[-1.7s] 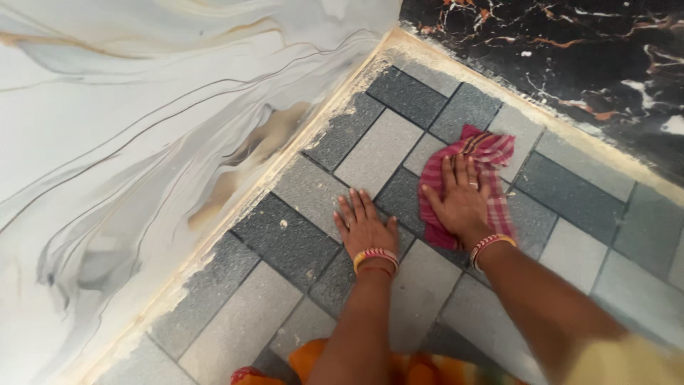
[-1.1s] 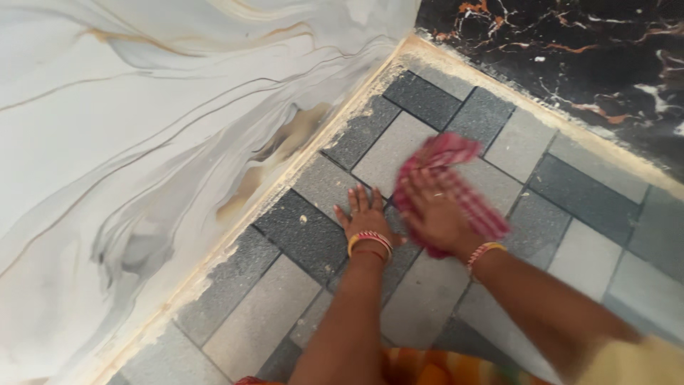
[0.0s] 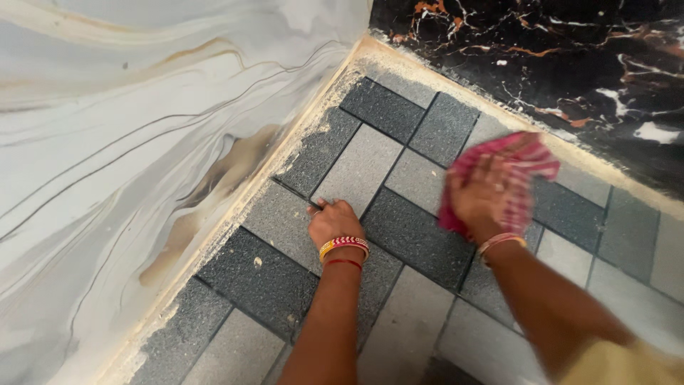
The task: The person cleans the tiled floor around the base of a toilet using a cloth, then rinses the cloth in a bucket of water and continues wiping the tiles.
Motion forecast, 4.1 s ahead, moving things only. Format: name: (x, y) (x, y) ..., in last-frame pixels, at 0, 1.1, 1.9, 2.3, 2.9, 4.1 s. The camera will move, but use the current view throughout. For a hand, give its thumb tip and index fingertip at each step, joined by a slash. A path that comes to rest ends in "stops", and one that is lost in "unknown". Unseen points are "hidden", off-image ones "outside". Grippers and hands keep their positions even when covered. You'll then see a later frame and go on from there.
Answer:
red checked cloth: (498, 184) (519, 200) (315, 213) (399, 138) (358, 127) (415, 272)
left hand: (340, 214)/(335, 208) (461, 289)/(424, 223) (358, 204)/(339, 183) (390, 201)/(345, 168) (406, 222)/(348, 173) (419, 209)/(359, 167)
right hand: (453, 169)/(488, 155) (496, 196)/(533, 178) (302, 278)/(282, 240) (385, 157)/(393, 118) (318, 145)/(317, 112) (349, 287)/(377, 255)

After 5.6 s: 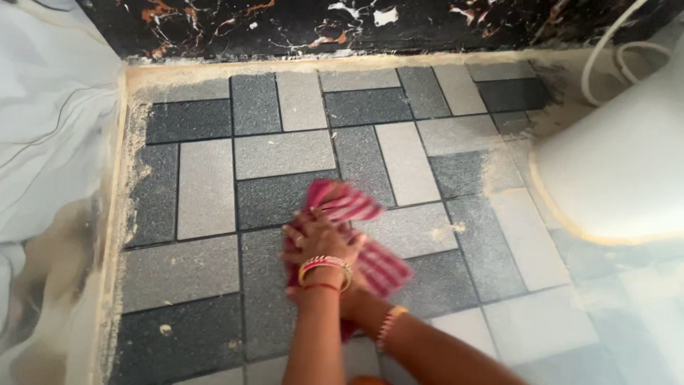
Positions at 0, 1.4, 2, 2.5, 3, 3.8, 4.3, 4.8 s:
red checked cloth: (347, 246) (371, 186) (483, 151) (400, 124) (330, 136) (453, 103) (416, 92) (508, 97)
left hand: (364, 239)/(313, 210) (425, 206)/(380, 184) (443, 247)/(388, 190) (447, 244)/(387, 186) (430, 216)/(394, 162) (438, 201)/(387, 166) (429, 189)/(386, 171) (439, 187)/(386, 170)
right hand: (296, 290)/(291, 249) (350, 229)/(345, 188) (444, 141)/(463, 121) (382, 128)/(392, 105) (305, 173)/(290, 143) (421, 107)/(428, 94) (401, 94)/(405, 72) (498, 86)/(528, 88)

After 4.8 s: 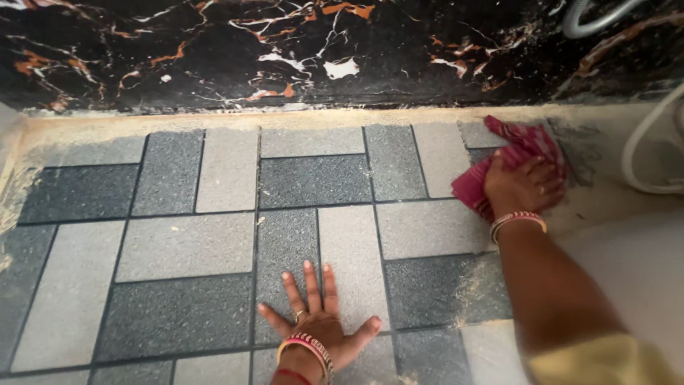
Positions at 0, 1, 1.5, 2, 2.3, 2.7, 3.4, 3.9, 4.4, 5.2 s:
red checked cloth: (513, 166) (334, 332) (304, 371) (499, 381) (390, 378) outside outside outside (287, 356) (165, 357)
left hand: (379, 318)/(323, 271) (320, 366)/(296, 316) outside/(290, 371) outside outside outside outside outside outside outside
right hand: (499, 153)/(541, 156) (281, 377)/(282, 329) outside/(291, 344) (467, 362)/(522, 348) outside/(348, 344) (449, 376)/(497, 341) outside outside (236, 353)/(263, 304) (89, 375)/(132, 314)

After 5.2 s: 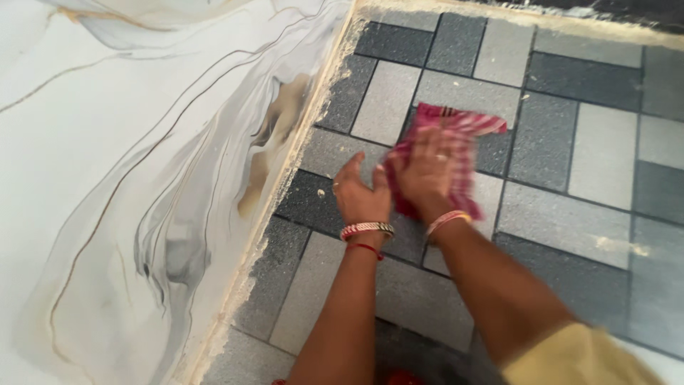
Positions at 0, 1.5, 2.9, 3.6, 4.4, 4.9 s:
red checked cloth: (438, 160) (306, 241) (418, 134) (444, 68) outside outside
left hand: (378, 168)/(359, 154) (315, 223)/(270, 215) (481, 131)/(442, 100) (496, 61)/(459, 37) outside outside
right hand: (391, 151)/(424, 124) (487, 175)/(521, 150) (561, 170)/(582, 145) (573, 169)/(599, 137) (683, 359)/outside outside

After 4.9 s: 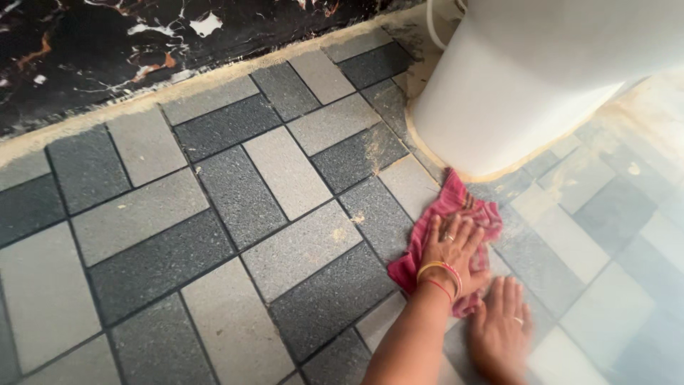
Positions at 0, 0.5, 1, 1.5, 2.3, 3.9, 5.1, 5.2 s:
red checked cloth: (449, 241) (363, 246) (291, 353) (483, 372) (365, 351) (492, 300) (503, 317) (544, 314)
left hand: (485, 273)/(478, 225) (396, 244)/(359, 210) (345, 321)/(288, 317) outside/(519, 352) (420, 336)/(377, 303) (539, 335)/(532, 290) (532, 332)/(518, 309) (539, 338)/(522, 311)
right hand: (478, 303)/(501, 278) (472, 302)/(495, 279) (464, 318)/(455, 298) (528, 371)/(523, 349) (502, 368)/(506, 336) (556, 361)/(568, 334) (501, 314)/(502, 282) (524, 308)/(541, 273)

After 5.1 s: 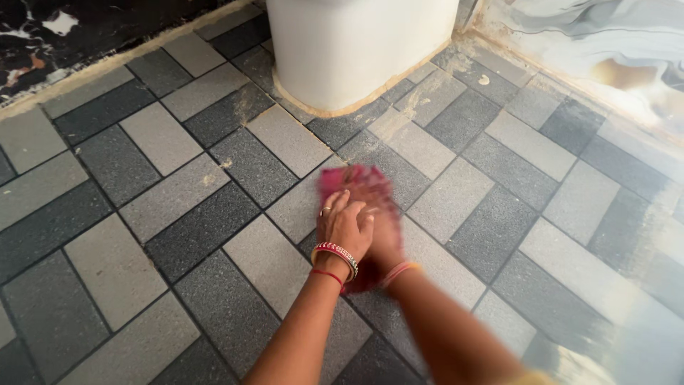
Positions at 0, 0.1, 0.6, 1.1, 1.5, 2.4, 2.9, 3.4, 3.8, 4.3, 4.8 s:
red checked cloth: (361, 219) (395, 209) (404, 175) (413, 152) (501, 196) (562, 227) outside outside outside outside outside
left hand: (369, 219)/(361, 205) (378, 223)/(367, 207) (405, 220)/(366, 205) (400, 210)/(359, 205) (419, 223)/(386, 206) (552, 194)/(540, 198) outside outside outside outside outside
right hand: (358, 217)/(356, 190) (377, 207)/(389, 176) (369, 189)/(369, 165) (403, 146)/(413, 124) (485, 185)/(514, 175) (597, 238)/(580, 248) outside outside outside outside outside

